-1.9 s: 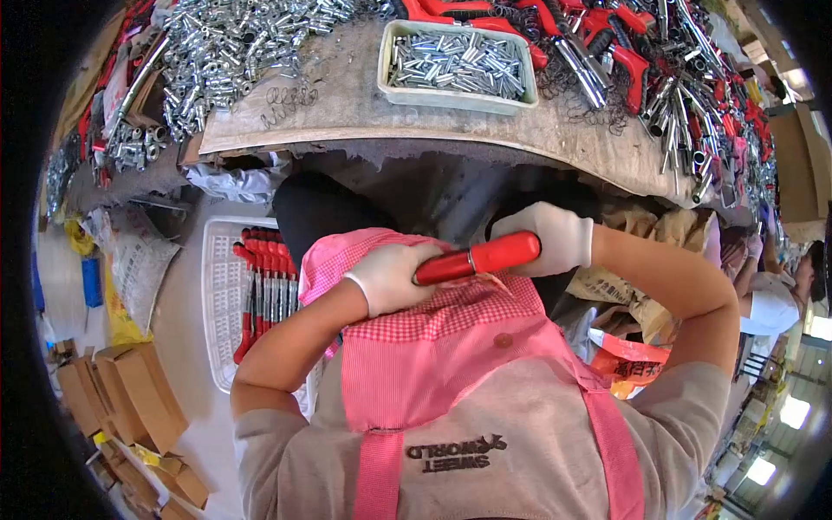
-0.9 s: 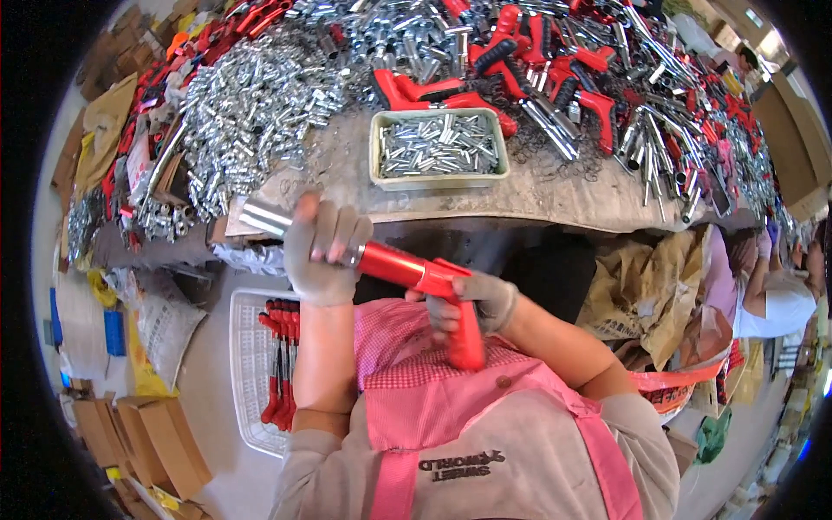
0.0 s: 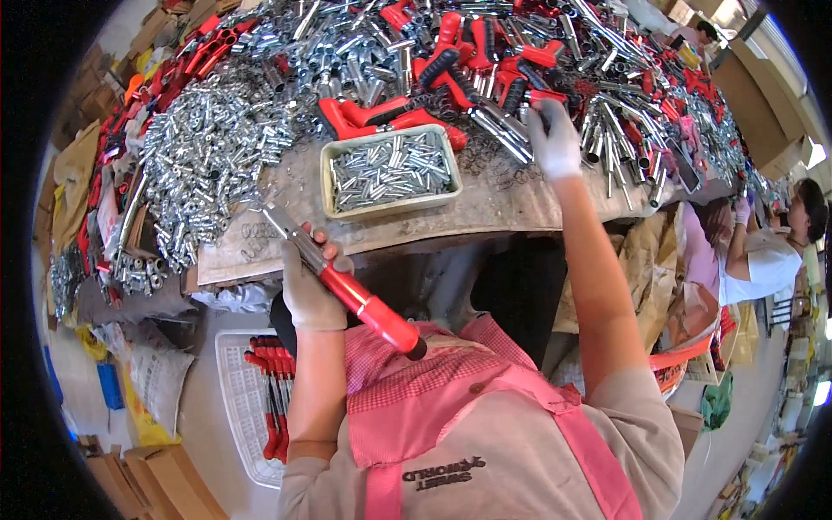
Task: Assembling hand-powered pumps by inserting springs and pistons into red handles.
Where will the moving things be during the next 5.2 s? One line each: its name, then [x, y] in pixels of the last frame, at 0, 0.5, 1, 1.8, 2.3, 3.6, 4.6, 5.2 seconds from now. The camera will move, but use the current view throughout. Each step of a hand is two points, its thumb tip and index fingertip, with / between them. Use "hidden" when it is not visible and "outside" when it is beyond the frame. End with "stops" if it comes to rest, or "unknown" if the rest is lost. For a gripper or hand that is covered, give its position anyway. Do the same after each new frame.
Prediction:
assembled pump with red handle: [345, 286] [386, 289] [400, 291] [396, 316] [401, 319] [362, 301] [449, 342] [417, 321]
small dark nozzle insert: hidden hidden [463, 243] [469, 267] [476, 266] hidden hidden hidden
left hand: [282, 241]/[306, 226] [362, 255]/[384, 234] [427, 282]/[438, 266] [423, 314]/[429, 291] [428, 318]/[431, 295] [254, 245]/[273, 224] [442, 330]/[449, 336] [416, 306]/[414, 304]
right hand: [519, 119]/[526, 113] [526, 105]/[531, 94] [485, 246]/[453, 228] [476, 294]/[429, 240] [477, 273]/[442, 222] [444, 373]/[431, 311] [469, 358]/[460, 333] [426, 321]/[429, 319]

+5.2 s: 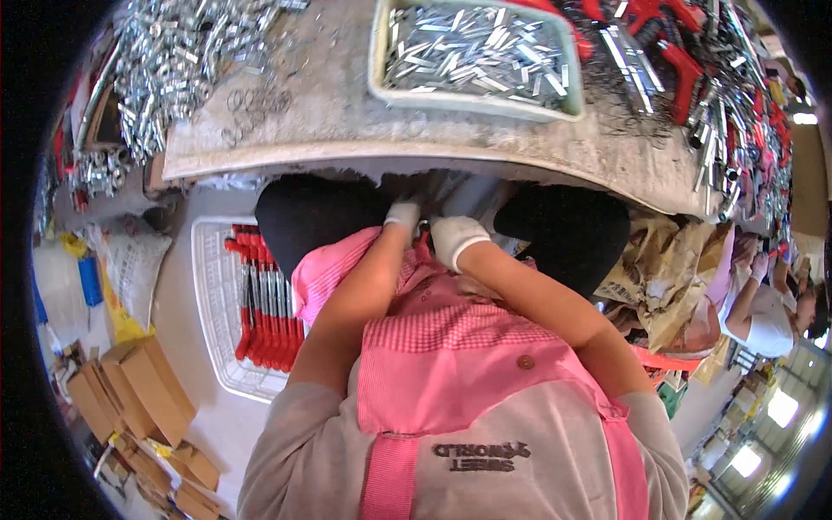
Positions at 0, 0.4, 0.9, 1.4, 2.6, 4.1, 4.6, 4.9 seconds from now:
assembled pump with red handle: [424, 235] [443, 238] [445, 211] [229, 202] [253, 303] hidden hidden hidden
left hand: [424, 215]/[420, 211] [440, 215]/[432, 221] [439, 206]/[431, 209] [244, 252]/[201, 230] [247, 262]/[235, 259] [291, 71]/[313, 54] [266, 54]/[285, 36] [244, 50]/[266, 36]
right hand: [440, 245]/[443, 241] [451, 264]/[451, 260] [442, 259]/[451, 247] [531, 252]/[498, 195] [569, 231]/[561, 215] [493, 421]/[493, 425] [531, 373]/[535, 362] [526, 366]/[529, 357]

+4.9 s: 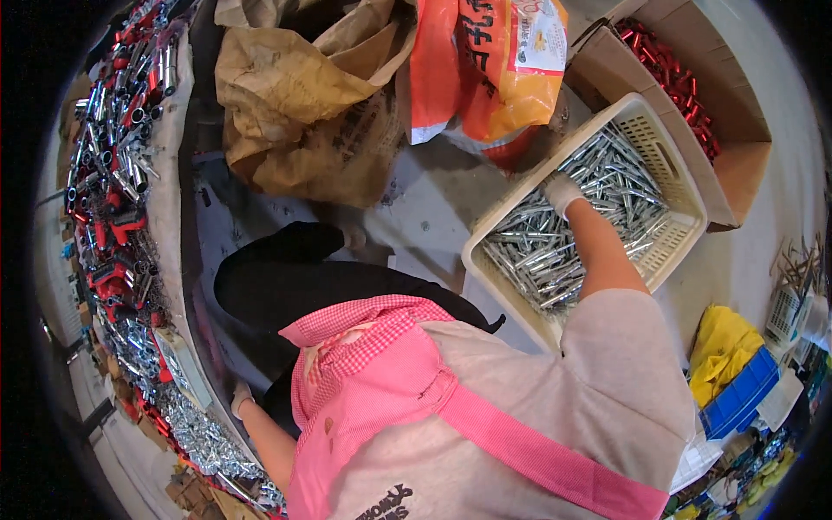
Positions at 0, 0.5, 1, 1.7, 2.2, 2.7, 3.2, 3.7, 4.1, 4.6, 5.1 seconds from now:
bunch of steel piston rods: hidden hidden hidden [539, 189] [577, 199] [319, 186] [124, 232] [125, 253] [119, 318] stops
steel piston rod: hidden hidden hidden hidden hidden hidden hidden hidden [126, 249] [199, 380] [206, 420]
slotted steel inner cylinder: hidden hidden hidden hidden hidden hidden hidden [151, 332] [148, 361] [202, 401] [220, 428]
left hand: [228, 397]/[223, 382] [230, 368]/[213, 362] [219, 365]/[208, 360] [221, 382]/[219, 371] [229, 395]/[221, 380] [234, 367]/[231, 352] [172, 333]/[167, 324] [156, 328]/[158, 329] [147, 356]/[146, 345] [206, 390]/[200, 379] [230, 432]/[224, 421]
right hand: [548, 190]/[540, 180] [558, 206]/[543, 184] [544, 198]/[534, 189] [531, 185]/[527, 177] [569, 223]/[569, 209] [382, 196]/[351, 150] [157, 206]/[138, 173] [147, 211]/[140, 205] [127, 262]/[116, 260] [194, 376]/[187, 385] [202, 418]/[192, 430]

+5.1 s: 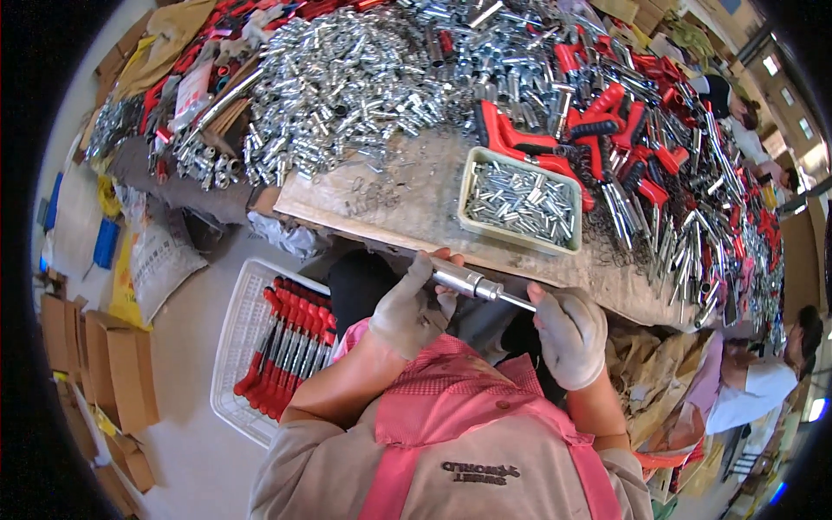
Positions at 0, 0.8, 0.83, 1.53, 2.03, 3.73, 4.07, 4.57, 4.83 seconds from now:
steel piston rod: [515, 300] [339, 234] [343, 231] [422, 177] stops
slotted steel inner cylinder: [462, 278] [346, 288] [347, 286] [377, 183] stops
tangle of wire springs: [377, 195] [375, 195] [379, 193] [477, 200] [507, 215] [532, 282] [534, 264] [498, 385] [537, 312]
left hand: [420, 257]/[439, 252] [333, 262]/[345, 247] [334, 261]/[347, 246] [466, 217]/[465, 183] [488, 228]/[481, 219] [516, 287]/[527, 284] [523, 267]/[505, 299] [503, 363]/[495, 400] [520, 346]/[526, 313]
right hand: [535, 316]/[531, 287] [393, 196]/[388, 174] [397, 190]/[392, 169] [491, 214]/[492, 192] [524, 221]/[516, 194] [545, 292]/[554, 272] [552, 276]/[556, 258] [538, 397]/[543, 415] [561, 340]/[556, 344]

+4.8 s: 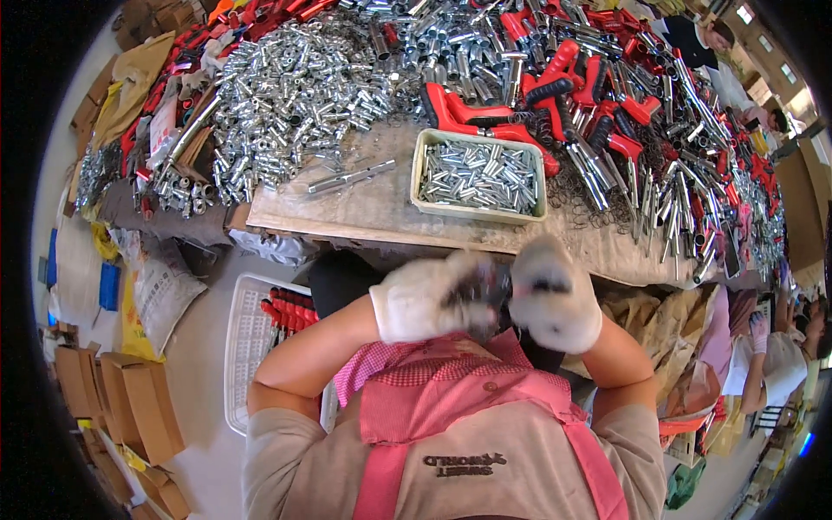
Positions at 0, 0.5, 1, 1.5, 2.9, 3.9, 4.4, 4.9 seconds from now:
steel piston rod: [377, 170] [377, 170] [377, 170] [377, 170] [377, 170] [365, 164] [359, 161] [429, 209]
slotted steel inner cylinder: [334, 183] [334, 183] [334, 183] [334, 183] [334, 183] [334, 183] [321, 184] [393, 245]
tangle of wire springs: [491, 286] [489, 239] [484, 262] [468, 256] [485, 279] [394, 148] hidden hidden
single wire spring: hidden hidden hidden hidden hidden [533, 166] [498, 203] [489, 184]
left hand: [481, 323]/[486, 289] [464, 250]/[466, 218] [460, 252]/[471, 241] [467, 259]/[467, 263] [487, 266]/[506, 288] [429, 174]/[419, 158] [343, 182]/[343, 163] [402, 218]/[411, 229]
right hand: [523, 312]/[514, 318] [509, 240]/[496, 228] [484, 238]/[460, 240] [490, 224]/[481, 202] [506, 254]/[501, 239] [530, 181]/[526, 161] [505, 217]/[502, 199] [504, 192]/[491, 178]

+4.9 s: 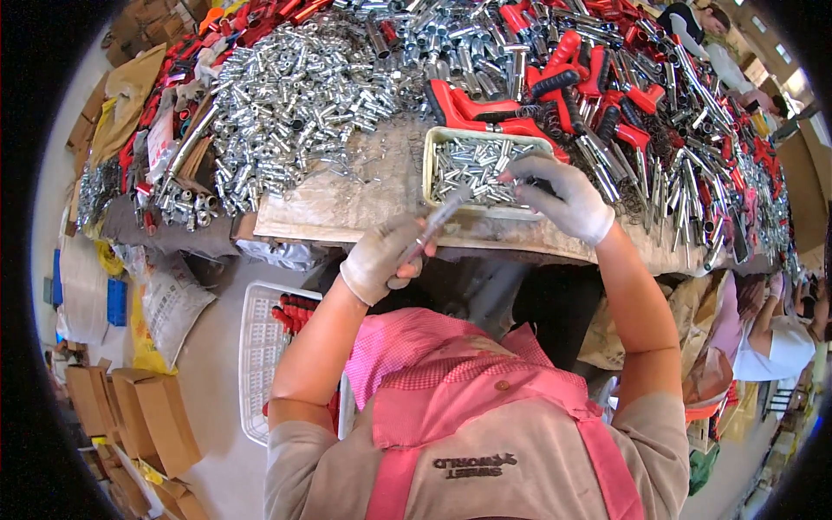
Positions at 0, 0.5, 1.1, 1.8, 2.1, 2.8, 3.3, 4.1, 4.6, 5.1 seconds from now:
slotted steel inner cylinder: [412, 250] [415, 237] [399, 250] [454, 323] [448, 324] [421, 290] [437, 274] [369, 230] [360, 211] [355, 223]
single wire spring: [506, 183] [435, 215] [435, 221] hidden hidden hidden hidden hidden hidden hidden
chrome outer tube: [516, 71] [520, 67] [502, 63] [493, 285] [481, 293] [444, 243] [463, 241] [348, 191] stops
red metal sleeve: [389, 31] [389, 31] [389, 31] [389, 31] [389, 31] [389, 31] [389, 31] [389, 31] [389, 25] [424, 45]
left hand: [418, 220]/[427, 231] [418, 243]/[423, 242] [407, 237]/[421, 247] [474, 280]/[491, 276] [468, 275]/[486, 282] [421, 239]/[443, 246] [439, 267]/[446, 239] [351, 207]/[352, 202] stops
right hand: [522, 191]/[507, 177] [511, 71]/[520, 69] [516, 90]/[508, 65] [505, 235]/[492, 253] [490, 245]/[475, 253] [478, 228]/[471, 216] [458, 260]/[456, 246] [521, 20]/[530, 2] [397, 33]/[398, 31] [448, 58]/[434, 48]

